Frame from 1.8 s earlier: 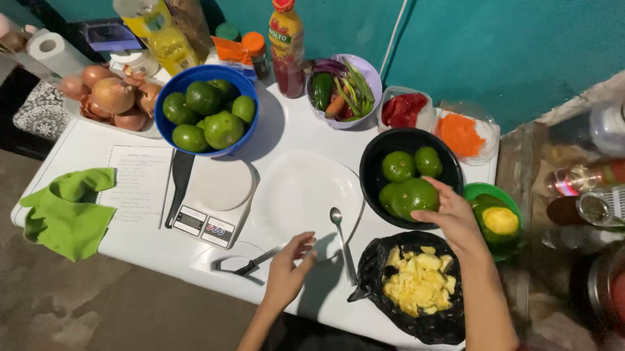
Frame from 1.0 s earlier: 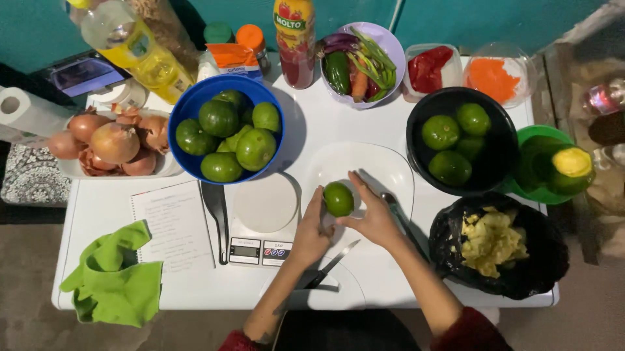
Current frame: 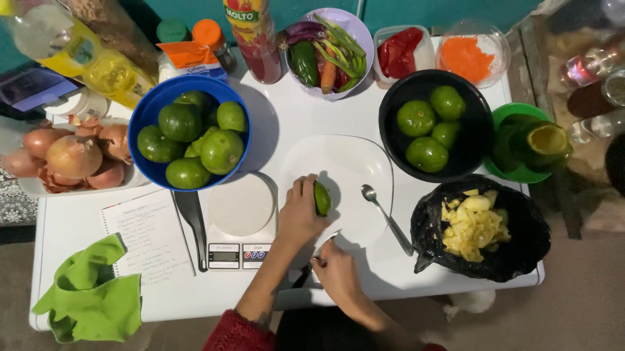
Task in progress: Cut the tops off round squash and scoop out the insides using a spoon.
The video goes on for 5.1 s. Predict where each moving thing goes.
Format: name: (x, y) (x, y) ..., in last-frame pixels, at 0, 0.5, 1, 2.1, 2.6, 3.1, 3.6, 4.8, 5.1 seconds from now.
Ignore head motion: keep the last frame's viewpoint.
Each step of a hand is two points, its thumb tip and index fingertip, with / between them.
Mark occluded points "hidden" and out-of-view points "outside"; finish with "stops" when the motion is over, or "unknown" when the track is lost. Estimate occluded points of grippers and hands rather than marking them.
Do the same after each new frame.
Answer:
black-handled knife: (316, 259) (298, 264) (381, 224) (350, 206) (345, 206) stops
right hand: (313, 260)/(326, 255) (296, 256)/(306, 247) (396, 217)/(389, 216) (354, 240)/(350, 213) (351, 240)/(349, 215) (352, 241)/(347, 215) (349, 231)/(343, 207) (349, 221)/(351, 218) (349, 223)/(351, 219)

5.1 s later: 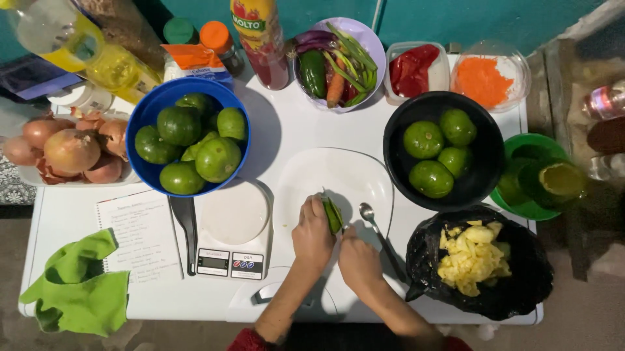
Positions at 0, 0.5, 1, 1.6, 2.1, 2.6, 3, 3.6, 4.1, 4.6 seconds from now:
round green squash: (327, 215) (327, 215) (315, 225) (324, 206) (322, 209) (322, 209) (322, 209) (329, 184) (322, 181) (322, 181)
round green squash: (431, 179) (431, 179) (431, 179) (431, 179) (431, 179) (431, 179) (431, 179) (431, 179) (431, 179) (443, 176)
black-handled knife: (341, 225) (351, 238) (351, 197) (372, 194) (462, 237) (447, 246) (505, 241) (522, 246) (521, 244) (509, 244)
cut squash top: hidden (357, 214) (354, 216) (365, 211) (424, 250) (402, 253) (443, 251) (453, 265) stops
left hand: (330, 228)/(317, 195) (328, 225)/(317, 196) (322, 243)/(305, 205) (335, 225)/(311, 187) (336, 253)/(297, 207) (391, 260)/(393, 256) (343, 238)/(325, 202) (335, 206)/(329, 165) (419, 194)/(427, 175) (459, 201)/(435, 163)
right hand: (348, 242)/(350, 238) (351, 253)/(361, 251) (356, 230)/(361, 200) (359, 226)/(375, 195) (430, 265)/(441, 253) (396, 276)/(423, 239) (459, 258)/(476, 258) (489, 262)/(501, 258) (509, 256)/(500, 256) (497, 259)/(482, 261)

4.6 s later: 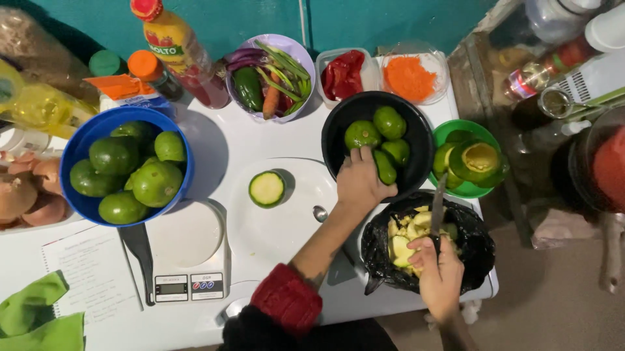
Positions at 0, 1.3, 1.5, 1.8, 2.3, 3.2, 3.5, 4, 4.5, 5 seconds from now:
round green squash: (379, 168) (288, 238) (280, 244) (272, 246) (269, 247) stops
black-handled knife: (436, 222) (317, 227) (319, 232) (298, 253) (293, 257) (288, 252) (288, 249) (291, 252) stops
left hand: (389, 189)/(363, 156) (260, 233)/(292, 231) (297, 259)/(277, 228) (284, 262)/(261, 229) (281, 259)/(260, 233) (282, 261)/(257, 235) (285, 264)/(257, 235) (282, 265)/(257, 235) (283, 263)/(255, 233) (285, 260)/(255, 228)
right hand: (426, 238)/(416, 243) (321, 249)/(315, 239) (327, 256)/(325, 244) (310, 273)/(319, 270) (299, 275)/(309, 273) (299, 269)/(302, 258) (301, 266)/(304, 259) (308, 270)/(310, 263) stops

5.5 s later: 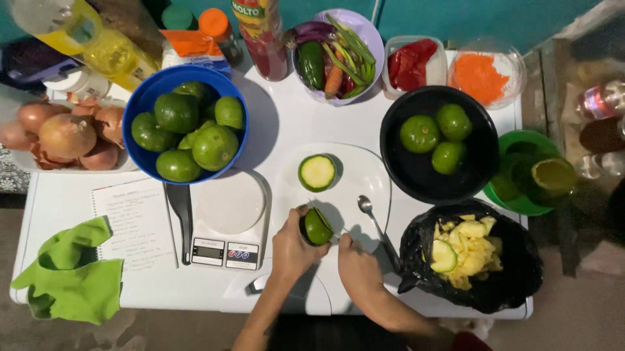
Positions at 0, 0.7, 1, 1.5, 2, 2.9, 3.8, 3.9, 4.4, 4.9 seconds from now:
round green squash: (314, 226) (312, 230) (308, 231) (302, 200) stops
round green squash: (453, 122) (453, 122) (453, 122) (453, 122) (453, 122) (378, 186) (337, 235) (338, 234) (342, 218) (349, 218)
black-handled knife: (335, 234) (365, 212) (360, 193) (401, 204) (504, 241) (455, 217) (373, 221) (371, 223) (395, 230) (411, 231)
cut squash top: hidden (362, 204) (360, 206) (388, 226) (447, 263) stops
left hand: (330, 239)/(305, 206) (322, 250)/(300, 208) (315, 253)/(303, 211) (315, 223)/(292, 183) (443, 162)/(451, 135) (384, 198)/(370, 174) (341, 255)/(337, 215) (345, 251)/(336, 212) (351, 248)/(315, 216) (360, 231)/(333, 206)
right hand: (350, 250)/(351, 247) (355, 237)/(366, 227) (348, 226)/(371, 190) (375, 240)/(402, 212) (468, 261)/(491, 262) (438, 243)/(437, 227) (358, 245)/(369, 228) (357, 247)/(363, 230) (387, 253)/(386, 241) (404, 252)/(400, 239)

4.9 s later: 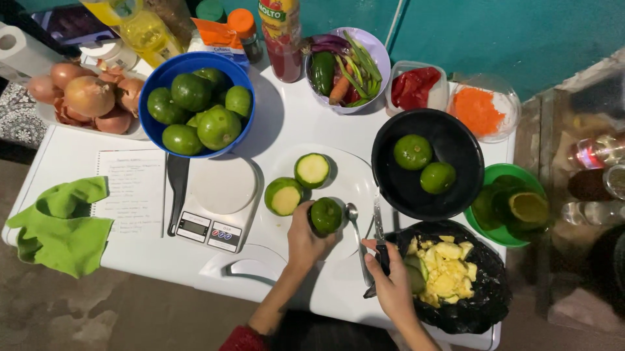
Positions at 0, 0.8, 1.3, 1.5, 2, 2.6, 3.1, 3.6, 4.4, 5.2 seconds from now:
round green squash: (325, 215) (315, 217) (318, 217) (324, 216) (321, 231) (324, 228) (322, 229) (321, 227) (316, 233) (306, 232)
black-handled knife: (380, 238) (385, 241) (377, 249) (376, 252) (336, 246) (337, 245) (337, 239) (337, 229) (342, 240) (344, 180)
left hand: (334, 231)/(313, 202) (272, 235)/(261, 198) (298, 233)/(327, 205) (318, 220)/(338, 206) (334, 248)/(317, 214) (333, 243)/(318, 213) (332, 242)/(318, 210) (331, 241)/(318, 209) (329, 244)/(310, 214) (308, 253)/(290, 215)
right hand: (369, 256)/(369, 244) (373, 262)/(378, 249) (369, 268)/(371, 256) (366, 272)/(370, 259) (347, 273)/(351, 261) (346, 265)/(348, 258) (344, 257)/(346, 250) (343, 254)/(345, 247) (350, 263)/(354, 250) (332, 207)/(346, 184)

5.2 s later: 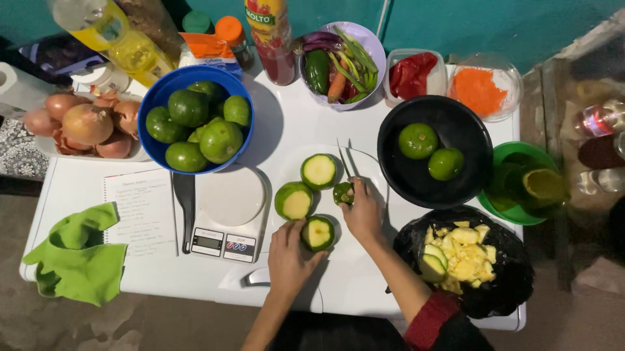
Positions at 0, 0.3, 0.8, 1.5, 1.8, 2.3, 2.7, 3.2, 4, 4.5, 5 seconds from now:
round green squash: (317, 233) (319, 232) (345, 212) (355, 176) stops
round green squash: (445, 164) (445, 164) (445, 164) (445, 164) (449, 162) (344, 218) (341, 220) (342, 220) (335, 223) stops
black-handled knife: (349, 175) (343, 172) (386, 216) (504, 251) (517, 250) (460, 224) (438, 223) (439, 220) (349, 238) (351, 243) (351, 236)
cut squash top with stem: (344, 194) (341, 195) (381, 240) (433, 255) stops
left hand: (323, 254)/(300, 218) (325, 252)/(315, 210) (334, 233)/(345, 198) (435, 166)/(459, 139) (445, 174)/(450, 160) (345, 231)/(343, 204) (354, 244)/(326, 208) (354, 247)/(315, 209) (336, 244)/(329, 207) stops
right hand: (340, 204)/(351, 179) (339, 207)/(347, 177) (378, 242)/(391, 233) (480, 264)/(489, 254) (489, 266)/(497, 256) (440, 243)/(442, 233) (422, 246)/(421, 235) (432, 240)/(420, 230) (362, 262)/(365, 250) (361, 263)/(363, 255) (357, 254)/(359, 244)

